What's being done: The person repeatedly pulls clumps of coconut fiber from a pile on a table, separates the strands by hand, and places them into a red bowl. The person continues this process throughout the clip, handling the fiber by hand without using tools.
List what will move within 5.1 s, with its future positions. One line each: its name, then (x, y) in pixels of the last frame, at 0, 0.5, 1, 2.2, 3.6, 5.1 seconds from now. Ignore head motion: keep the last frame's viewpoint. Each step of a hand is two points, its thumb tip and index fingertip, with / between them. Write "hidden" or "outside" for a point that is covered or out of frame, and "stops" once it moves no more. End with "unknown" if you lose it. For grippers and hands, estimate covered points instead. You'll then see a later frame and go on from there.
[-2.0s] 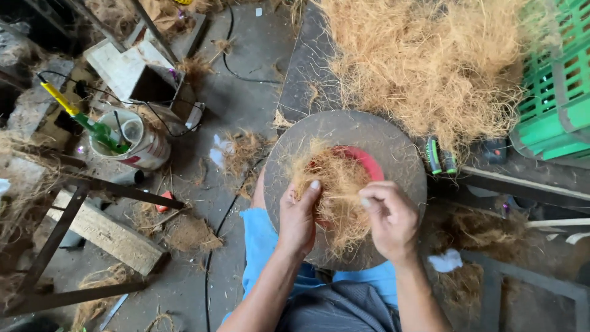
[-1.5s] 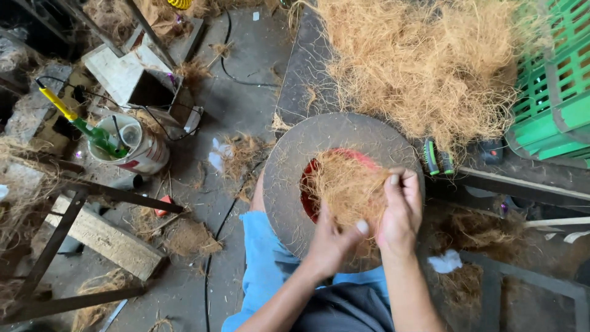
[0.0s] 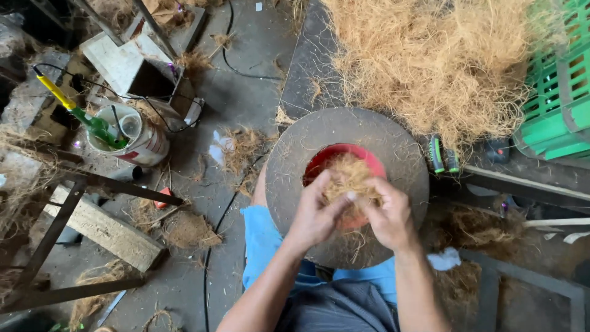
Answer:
clump of tan coconut fiber: (349, 181) (396, 166) (377, 168) (386, 169) (377, 168) outside
left hand: (347, 190)/(340, 173) (351, 187)/(347, 150) (349, 184)/(340, 156) (296, 161)/(291, 141) (317, 172)/(309, 144) (352, 214)/(349, 188)
right hand: (359, 188)/(359, 179) (398, 173)/(405, 151) (403, 170)/(405, 153) (392, 169)/(398, 158) (397, 161)/(403, 148) outside

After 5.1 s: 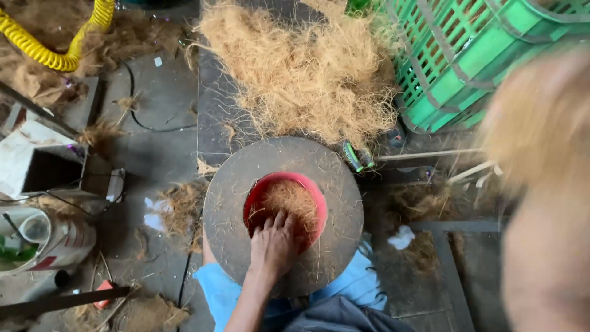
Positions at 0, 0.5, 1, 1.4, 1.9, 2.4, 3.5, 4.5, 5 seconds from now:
left hand: (302, 236)/(292, 212) (310, 205)/(306, 192) (330, 186)/(319, 157) (266, 216)/(285, 200) (271, 212)/(276, 210) (276, 223)/(281, 216) (263, 224)/(267, 225) (304, 235)/(293, 228) (297, 230)/(290, 225)
right hand: (539, 147)/(501, 165) (393, 73)/(386, 30) unknown

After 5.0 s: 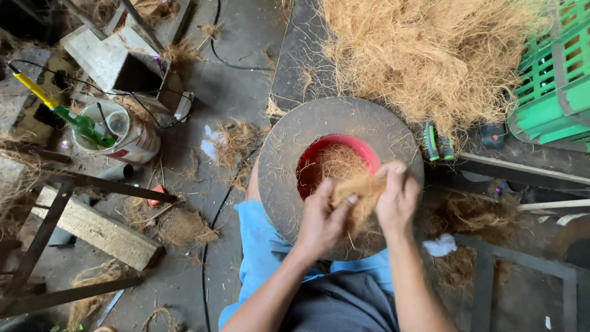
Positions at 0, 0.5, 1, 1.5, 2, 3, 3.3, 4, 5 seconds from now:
clump of tan coconut fiber: (360, 196) (333, 176) (332, 174) (346, 187) (325, 179) (336, 170) (338, 178) (335, 175) (320, 178)
left hand: (352, 197)/(346, 190) (309, 171)/(308, 169) (332, 180)/(319, 161) (355, 195)/(344, 162) (317, 186)/(303, 157) (337, 190)/(315, 153) (327, 189)/(313, 163) (338, 196)/(323, 161) (323, 188)/(303, 149)
right hand: (399, 166)/(376, 176) (355, 180)/(354, 175) (370, 173)/(370, 183) (367, 182)/(365, 186) (397, 171)/(392, 166) (366, 168)/(366, 161) (392, 168)/(391, 164) (357, 182)/(354, 186) (392, 165)/(392, 160)

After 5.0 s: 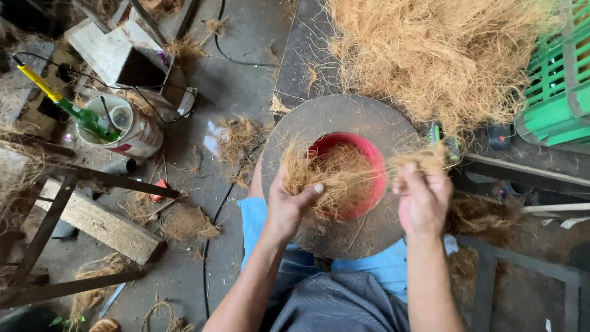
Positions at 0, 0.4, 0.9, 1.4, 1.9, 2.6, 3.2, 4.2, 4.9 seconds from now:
clump of tan coconut fiber: (327, 177) (320, 176) (321, 180) (216, 164) (270, 170) (343, 178) (353, 176) (344, 187) (346, 186)
left hand: (330, 187)/(311, 147) (323, 187)/(305, 159) (309, 173)/(296, 160) (216, 160)/(203, 154) (279, 172)/(258, 154) (327, 184)/(312, 168) (321, 180)/(313, 162) (334, 182)/(328, 183) (317, 168)/(314, 173)
right hand: (401, 165)/(401, 160) (394, 163)/(391, 175) (387, 179)/(386, 178) (429, 166)/(424, 166) (401, 190)/(395, 183) (364, 181)/(362, 181) (357, 168)/(359, 161) (347, 190)/(338, 183) (365, 176)/(358, 170)

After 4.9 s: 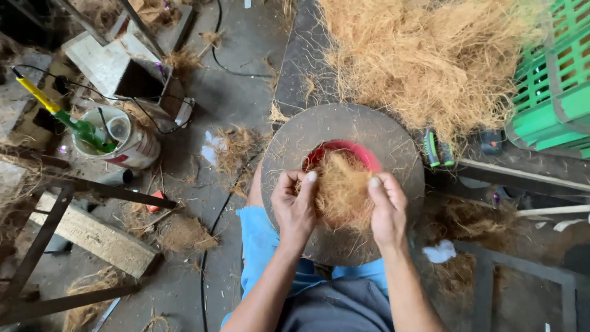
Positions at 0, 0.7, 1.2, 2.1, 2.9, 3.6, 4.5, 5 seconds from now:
clump of tan coconut fiber: (343, 189) (370, 182) (362, 178) (343, 186) (355, 186) (353, 194) (349, 202) (439, 191)
left hand: (315, 172)/(311, 178) (350, 191)/(347, 192) (336, 184)/(337, 171) (328, 181)/(329, 177) (333, 189)/(328, 190) (342, 191)/(348, 182) (314, 179)/(317, 171) (226, 140)/(224, 139)
right hand: (362, 179)/(355, 174) (375, 174)/(373, 168) (371, 167)/(370, 163) (366, 173)/(356, 176) (396, 168)/(391, 165) (347, 194)/(348, 173) (348, 218)/(343, 202) (418, 185)/(425, 158)

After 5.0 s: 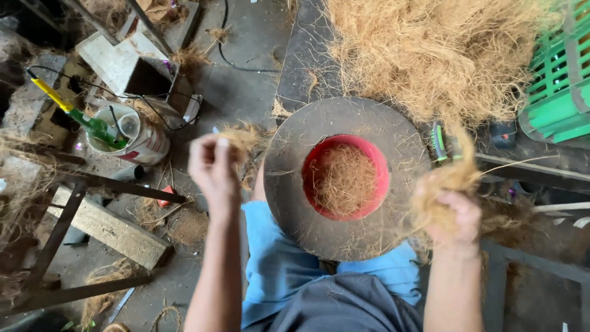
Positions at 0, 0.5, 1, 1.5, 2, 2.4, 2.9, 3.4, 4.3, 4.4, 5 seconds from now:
clump of tan coconut fiber: (444, 189) (359, 174) (341, 185) (337, 187) (340, 179) (341, 180) (341, 185) (346, 188) (349, 205) (342, 220) (333, 183)
left hand: (227, 138)/(226, 137) (342, 192)/(338, 177) (330, 176)/(326, 173) (323, 178)/(308, 168) (332, 176)/(324, 155) (337, 185)/(327, 167) (332, 202)/(330, 173) (339, 197)/(337, 178) (341, 193)/(342, 203) (333, 199)/(334, 207) (282, 159)/(292, 165)
right hand: (423, 183)/(429, 155) (367, 159)/(369, 154) (333, 191)/(328, 191) (358, 175)/(352, 176) (345, 182)/(346, 187) (345, 184)/(344, 184) (349, 187)/(346, 190) (358, 189)/(356, 186) (374, 166)/(369, 165) (388, 154)/(386, 153) (396, 163)/(398, 155)

